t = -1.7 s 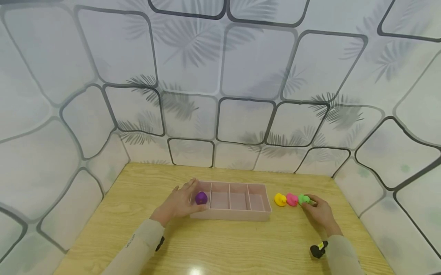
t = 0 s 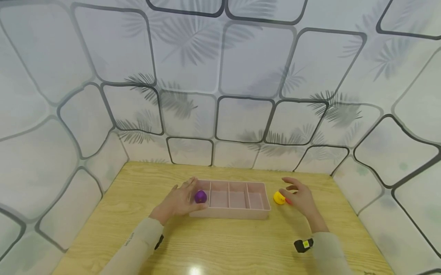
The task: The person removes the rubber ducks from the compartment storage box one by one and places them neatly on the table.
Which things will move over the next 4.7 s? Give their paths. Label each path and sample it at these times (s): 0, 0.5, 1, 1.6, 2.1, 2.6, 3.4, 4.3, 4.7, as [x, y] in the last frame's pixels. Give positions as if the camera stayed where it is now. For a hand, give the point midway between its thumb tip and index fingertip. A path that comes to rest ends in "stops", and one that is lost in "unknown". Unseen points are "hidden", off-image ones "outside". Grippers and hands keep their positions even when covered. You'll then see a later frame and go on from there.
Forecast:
right hand: [281, 184] [267, 183] [251, 184] [232, 184] [220, 186] [210, 189] [200, 192] [198, 198] [197, 199]

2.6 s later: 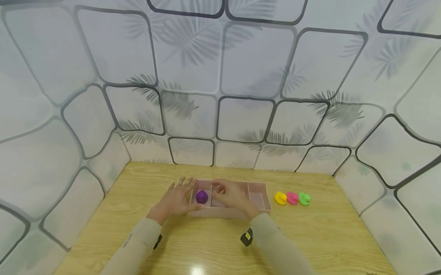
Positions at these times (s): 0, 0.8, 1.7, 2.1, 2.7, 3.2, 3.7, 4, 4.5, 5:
purple rubber duck: [202, 197] [202, 197] [202, 197] [202, 197] [201, 196] [202, 194] [204, 190] [207, 186] [213, 185] [220, 183]
right hand: [211, 189] [201, 192] [199, 198] [198, 199] [199, 199] [199, 196] [200, 191] [205, 188] [210, 186] [217, 185]

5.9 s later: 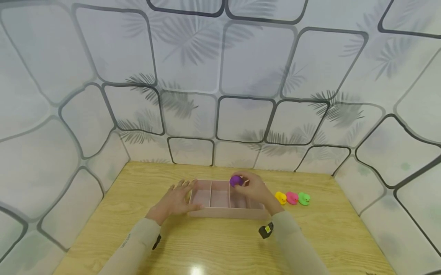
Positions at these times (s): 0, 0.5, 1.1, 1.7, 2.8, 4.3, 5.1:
purple rubber duck: [236, 181] [244, 180] [257, 181] [271, 181] [290, 183] [317, 189] [317, 196]
right hand: [233, 183] [242, 181] [256, 181] [270, 181] [290, 183] [317, 189] [318, 195]

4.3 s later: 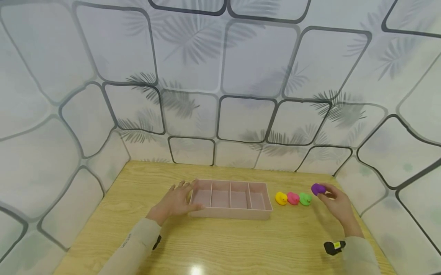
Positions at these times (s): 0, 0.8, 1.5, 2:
purple rubber duck: [318, 189] [318, 196] stops

